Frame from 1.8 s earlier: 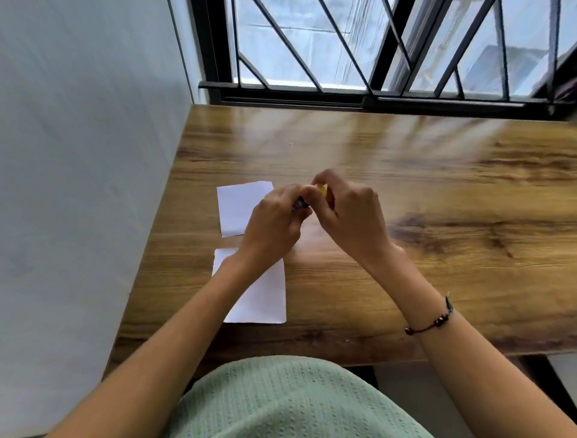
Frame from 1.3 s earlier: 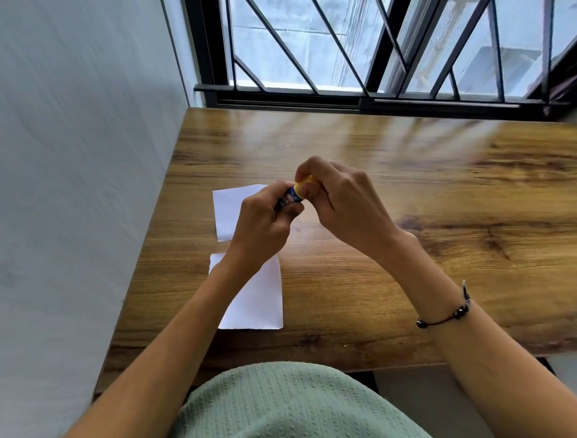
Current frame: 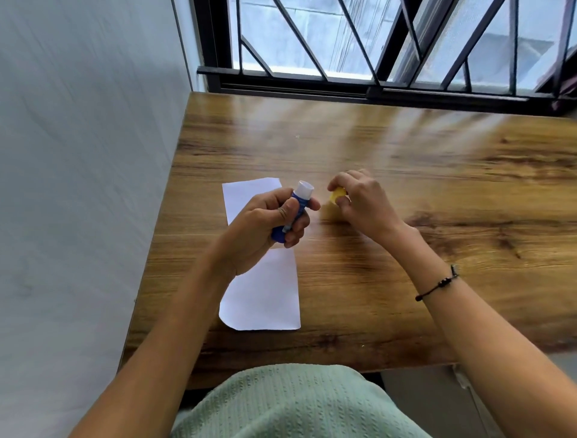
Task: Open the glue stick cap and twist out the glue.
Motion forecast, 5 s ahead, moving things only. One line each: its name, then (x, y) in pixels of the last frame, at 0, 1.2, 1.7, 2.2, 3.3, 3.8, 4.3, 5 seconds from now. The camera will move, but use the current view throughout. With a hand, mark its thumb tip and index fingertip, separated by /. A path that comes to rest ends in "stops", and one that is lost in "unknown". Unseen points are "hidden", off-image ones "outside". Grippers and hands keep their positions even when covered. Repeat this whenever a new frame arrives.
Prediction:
blue glue stick: (292, 212) (301, 199) (303, 203) (303, 200) (297, 201) (299, 201) stops
left hand: (301, 200)/(321, 209) (307, 183)/(321, 193) (306, 182)/(322, 192) (305, 179)/(319, 190) (302, 180)/(314, 190) (303, 179)/(315, 190) stops
right hand: (343, 197)/(333, 189) (295, 223)/(305, 209) (312, 221)/(305, 206) (318, 212)/(293, 221) (305, 220)/(288, 214) (308, 217)/(287, 218) stops

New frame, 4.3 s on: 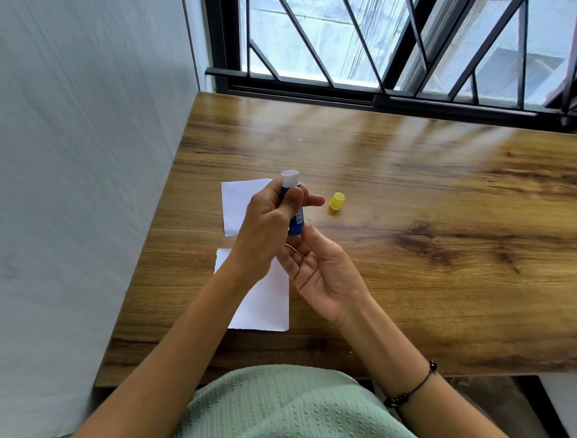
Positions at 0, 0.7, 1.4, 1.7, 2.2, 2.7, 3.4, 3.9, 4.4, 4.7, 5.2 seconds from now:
blue glue stick: (294, 204) (296, 205) (298, 207) (298, 205) (297, 207) (299, 205) (299, 206) (298, 206) (294, 210) (314, 185) (292, 151)
square white paper: (241, 205) (241, 205) (241, 205) (241, 205) (241, 205) (241, 205) (241, 205) (241, 205) (241, 205) (241, 205) (259, 205)
left hand: (299, 183)/(311, 195) (301, 185)/(313, 196) (302, 186)/(314, 198) (302, 187)/(314, 196) (303, 187)/(314, 195) (305, 185)/(316, 194) (305, 186)/(316, 194) (304, 186)/(315, 194) (298, 189)/(311, 197) (292, 208)/(295, 195) (272, 211)/(269, 181)
right hand: (301, 223)/(282, 219) (302, 221)/(284, 220) (304, 222)/(282, 225) (299, 225)/(284, 221) (299, 226)/(286, 220) (297, 228)/(283, 217) (310, 221)/(283, 224) (309, 219)/(282, 222) (301, 222)/(282, 216) (317, 181)/(313, 188) (284, 152)/(295, 144)

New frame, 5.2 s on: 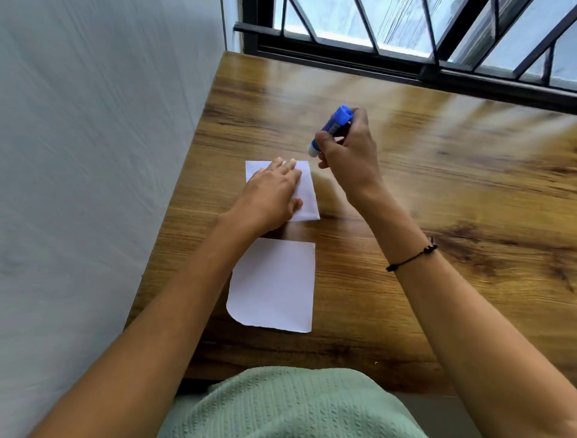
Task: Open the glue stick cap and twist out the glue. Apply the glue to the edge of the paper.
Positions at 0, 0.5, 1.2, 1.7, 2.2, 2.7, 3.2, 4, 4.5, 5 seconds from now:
blue glue stick: (331, 130) (315, 139) (315, 159) (329, 182) (337, 158) (320, 143) (314, 149) (338, 178) (334, 150) (323, 148)
square white paper: (287, 190) (282, 191) (282, 192) (281, 180) (291, 196) (285, 196) (284, 196) (281, 194) (287, 204) (287, 201)
left hand: (300, 196)/(299, 162) (300, 201)/(298, 159) (298, 201)/(297, 160) (297, 185)/(287, 150) (284, 182)/(271, 171) (302, 193)/(295, 171) (301, 193)/(295, 172) (281, 183)/(279, 176) (302, 186)/(280, 172) (300, 189)/(296, 173)
right hand: (321, 131)/(334, 123) (307, 146)/(316, 126) (311, 166)/(315, 145) (322, 189)/(329, 167) (327, 166)/(338, 147) (314, 148)/(323, 127) (309, 155)/(317, 133) (330, 185)/(340, 165) (326, 155)/(339, 138) (316, 155)/(327, 135)

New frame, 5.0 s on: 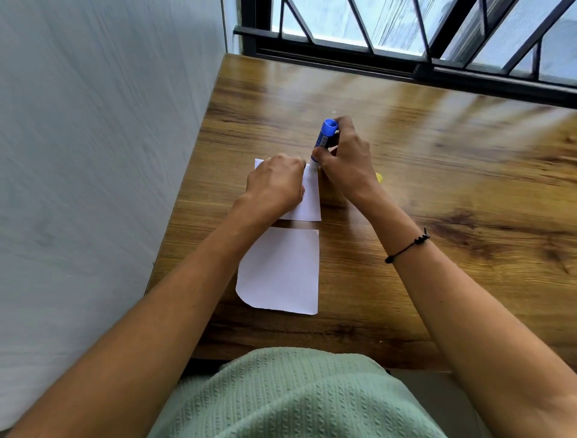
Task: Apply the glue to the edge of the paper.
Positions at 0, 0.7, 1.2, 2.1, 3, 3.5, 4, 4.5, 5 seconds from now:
blue glue stick: (323, 141) (321, 154) (329, 191) (333, 155) (326, 166) (336, 192) (356, 178) (358, 196) (357, 196)
left hand: (301, 181)/(298, 166) (297, 186)/(298, 167) (294, 181)/(291, 166) (292, 165)/(287, 164) (300, 183)/(299, 168) (299, 178)/(294, 165) (300, 178)/(292, 165) (300, 182)/(293, 167) (301, 186)/(293, 170)
right hand: (316, 148)/(327, 129) (318, 160)/(325, 138) (324, 198)/(330, 175) (324, 160)/(337, 144) (320, 173)/(330, 151) (326, 196)/(340, 168) (349, 182)/(368, 192) (346, 202)/(356, 187) (352, 214)/(358, 208)

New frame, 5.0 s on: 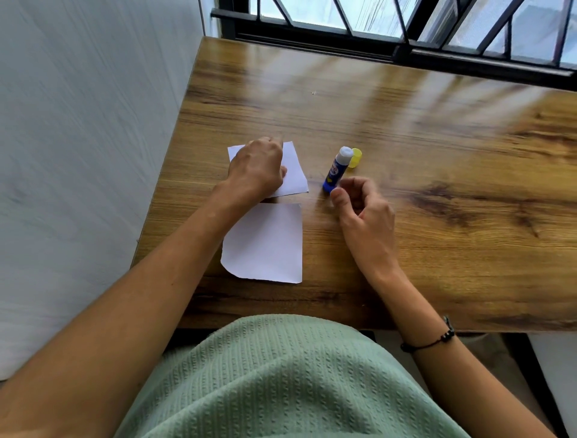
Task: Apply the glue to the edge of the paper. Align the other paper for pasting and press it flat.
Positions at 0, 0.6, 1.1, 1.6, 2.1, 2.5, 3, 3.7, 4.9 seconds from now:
square white paper: (272, 170) (265, 184) (251, 224) (250, 239) (250, 239) (250, 239) (250, 239) (250, 239) hidden
white paper with rounded corner: (264, 242) (324, 229) (314, 223) (274, 201) (276, 213) (266, 208) (267, 214) (264, 219) (260, 219)
left hand: (283, 163)/(275, 149) (283, 176)/(282, 156) (264, 202)/(276, 195) (230, 177)/(236, 165) (227, 184)/(223, 164) (223, 199)/(229, 167) (222, 202)/(229, 169) (230, 209)/(229, 173) (237, 231)/(230, 180)
right hand: (333, 186)/(338, 180) (354, 197)/(350, 206) (346, 206)/(345, 213) (303, 203)/(301, 210) (302, 202)/(301, 218) (291, 199)/(290, 215) (288, 200)/(289, 217) (284, 205)/(287, 218) (228, 222)/(255, 178)

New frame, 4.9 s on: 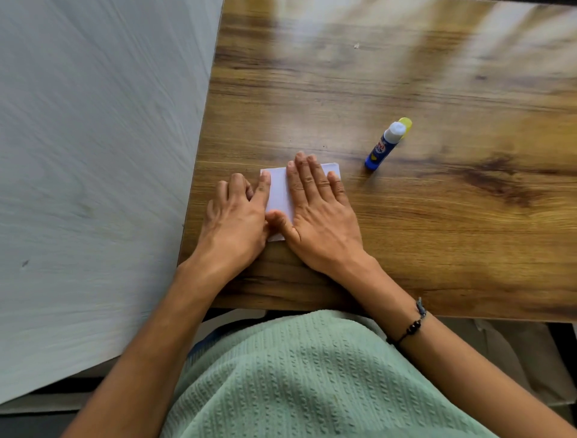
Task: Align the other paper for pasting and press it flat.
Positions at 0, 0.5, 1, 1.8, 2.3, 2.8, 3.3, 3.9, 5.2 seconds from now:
white paper with rounded corner: (298, 200) (317, 201) (316, 201) (304, 188) (311, 123) (300, 86) (336, 88) (340, 57) (326, 4)
left hand: (275, 214)/(266, 160) (317, 175)/(314, 152) (317, 162)/(310, 152) (315, 140)/(317, 140) (310, 53)/(316, 69) outside (334, 15)/outside outside outside
right hand: (269, 209)/(292, 157) (308, 205)/(336, 155) (302, 209)/(335, 156) (327, 154)/(327, 166) (316, 59)/(322, 88) (351, 50)/(351, 76) (362, 27)/(376, 49) (374, 32)/(390, 41) outside/(385, 7)

